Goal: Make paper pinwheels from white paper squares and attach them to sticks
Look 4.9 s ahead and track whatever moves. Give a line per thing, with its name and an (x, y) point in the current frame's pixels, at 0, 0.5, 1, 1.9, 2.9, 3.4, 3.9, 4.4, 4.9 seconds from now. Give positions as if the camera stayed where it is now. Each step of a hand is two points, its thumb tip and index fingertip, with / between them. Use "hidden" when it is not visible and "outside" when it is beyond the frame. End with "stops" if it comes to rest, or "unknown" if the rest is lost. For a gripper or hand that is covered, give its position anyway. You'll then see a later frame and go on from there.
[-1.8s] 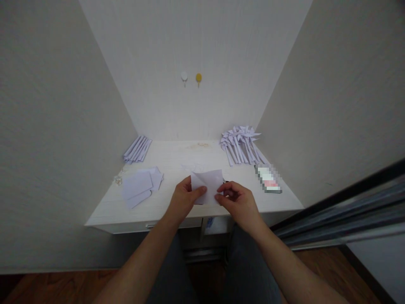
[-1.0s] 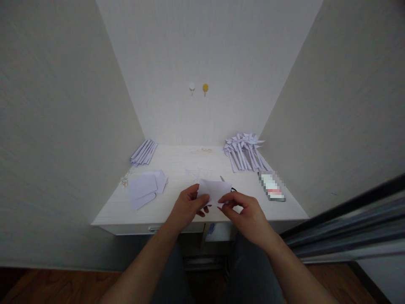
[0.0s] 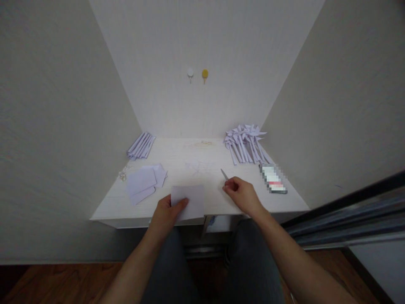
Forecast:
white paper square: (189, 202) (192, 181) (207, 150) (215, 148) (217, 151) (219, 150) (224, 158) stops
black-handled scissors: (228, 180) (237, 189) (244, 195) (243, 205) (243, 204) (243, 203) (240, 200) stops
left hand: (191, 199)/(189, 200) (195, 178)/(191, 179) (208, 151)/(203, 147) (213, 149)/(211, 140) (216, 152)/(213, 146) (217, 146)/(210, 162) (221, 155)/(217, 169) stops
right hand: (222, 191)/(222, 189) (236, 192)/(238, 189) (238, 211)/(238, 204) (229, 227)/(240, 219) (229, 229)/(246, 221) (230, 219)/(252, 217) (226, 222)/(248, 216) (227, 215)/(252, 215) (226, 217)/(249, 215)

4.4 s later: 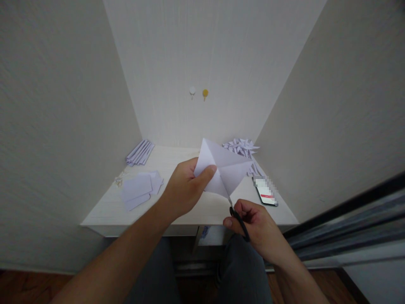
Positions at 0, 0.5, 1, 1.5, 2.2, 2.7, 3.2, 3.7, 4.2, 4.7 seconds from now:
white paper square: (218, 168) (218, 169) (218, 168) (219, 169) (224, 184) (226, 166) (221, 158) (222, 159) (221, 160) (225, 165)
black-handled scissors: (232, 207) (232, 208) (232, 207) (232, 208) (253, 174) (254, 176) (238, 213) (239, 210) (238, 207) (237, 203)
left hand: (217, 166)/(213, 178) (217, 166)/(212, 178) (218, 166)/(211, 179) (220, 167)/(212, 180) (217, 186)/(218, 190) (219, 171)/(216, 182) (213, 162)/(208, 177) (216, 163)/(210, 178) (216, 163)/(210, 177) (219, 169)/(213, 184)
right hand: (219, 222)/(242, 223) (218, 223)/(239, 223) (218, 225)/(239, 223) (218, 225)/(240, 224) (233, 186)/(246, 181) (235, 182)/(242, 184) (228, 234)/(237, 226) (228, 230)/(242, 225) (226, 221)/(246, 223) (224, 217)/(244, 220)

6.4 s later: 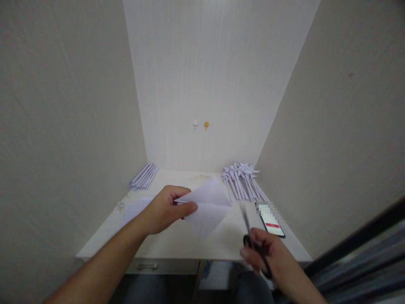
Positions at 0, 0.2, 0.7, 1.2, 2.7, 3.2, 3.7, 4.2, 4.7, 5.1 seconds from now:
white paper square: (204, 205) (214, 223) (224, 202) (221, 194) (211, 181) (210, 182) (210, 182) (211, 184) (212, 187) (213, 188)
black-handled scissors: (250, 237) (256, 208) (259, 206) (253, 199) (224, 235) (224, 235) (225, 236) (224, 231) stops
left hand: (201, 208)/(197, 213) (206, 223)/(198, 225) (221, 217)/(218, 220) (216, 202)/(216, 209) (203, 190)/(200, 192) (201, 191)/(200, 193) (202, 191)/(200, 193) (203, 194)/(201, 197) (204, 195)/(202, 199) (205, 198)/(202, 202)
right hand: (233, 253)/(250, 254) (233, 221)/(242, 220) (235, 205)/(241, 207) (231, 200)/(236, 205) (208, 261)/(215, 264) (208, 260)/(221, 268) (210, 259)/(227, 266) (211, 252)/(227, 260) (211, 243)/(230, 254) (211, 244)/(232, 253)

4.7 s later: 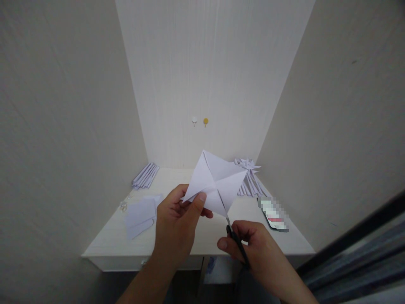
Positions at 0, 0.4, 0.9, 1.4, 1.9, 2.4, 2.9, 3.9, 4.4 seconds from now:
white paper square: (215, 182) (216, 183) (203, 184) (228, 196) (226, 196) (210, 179) (211, 179) (216, 185) (215, 185)
black-handled scissors: (229, 225) (229, 225) (254, 215) (262, 194) (259, 200) (241, 220) (230, 230) (229, 226) (230, 225)
left hand: (207, 191)/(204, 195) (208, 194)/(205, 198) (193, 189)/(189, 193) (223, 209)/(215, 192) (222, 206)/(219, 205) (212, 194)/(210, 212) (213, 193)/(210, 215) (216, 200)/(211, 220) (217, 200)/(211, 222)
right hand: (215, 238)/(235, 249) (216, 239)/(236, 248) (236, 236)/(242, 237) (237, 201)/(239, 207) (234, 210)/(234, 214) (227, 231)/(232, 240) (215, 254)/(234, 258) (218, 243)/(232, 250) (217, 240)/(235, 252)

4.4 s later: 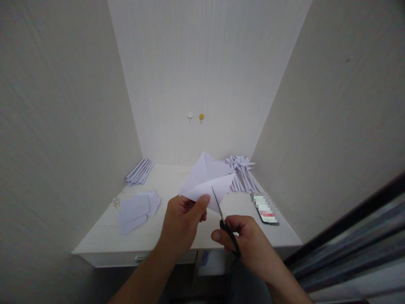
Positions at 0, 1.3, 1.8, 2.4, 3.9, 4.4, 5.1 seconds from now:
white paper square: (208, 181) (195, 212) (196, 231) (197, 240) outside outside (192, 260)
black-handled scissors: (223, 220) (221, 208) stops
left hand: (210, 195)/(204, 217) (194, 222)/(191, 228) (188, 226)/(184, 222) (195, 227)/(191, 213) (191, 290)/(197, 285) outside/(191, 274) (196, 259)/(192, 260)
right hand: (209, 234)/(227, 245) (201, 212)/(200, 211) (205, 221)/(205, 219) (203, 235)/(201, 236) outside outside (199, 251)/(200, 256)

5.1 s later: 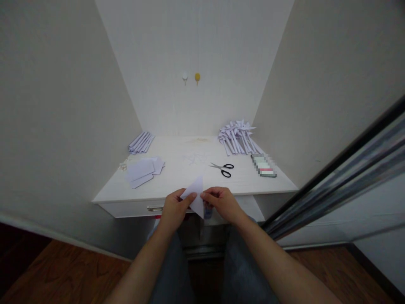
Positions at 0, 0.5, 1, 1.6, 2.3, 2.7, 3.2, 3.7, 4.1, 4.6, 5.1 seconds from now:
white paper square: (195, 197) (185, 197) (186, 192) (188, 193) (185, 208) (186, 201) (182, 211) (185, 208) (197, 205) (201, 199) (198, 209)
black-handled scissors: (222, 168) (224, 172) (236, 183) (225, 217) (226, 229) (226, 231) (229, 242) (233, 243) (240, 194) (242, 187) (231, 188)
left hand: (198, 194)/(195, 197) (188, 193)/(187, 196) (189, 190)/(188, 193) (191, 191)/(190, 190) (191, 201)/(186, 199) (191, 199)/(193, 198) (192, 207)/(194, 206) (193, 208)/(195, 206) (201, 205)/(201, 208) (189, 192)/(202, 198) (204, 211)/(202, 203)
right hand: (201, 190)/(202, 196) (224, 174)/(226, 170) (234, 188)/(240, 191) (212, 241)/(229, 232) (216, 258)/(235, 246) (214, 261)/(233, 246) (217, 278)/(237, 254) (223, 271)/(243, 254) (216, 212)/(222, 205) (218, 196)/(230, 198) (209, 200)/(222, 196)

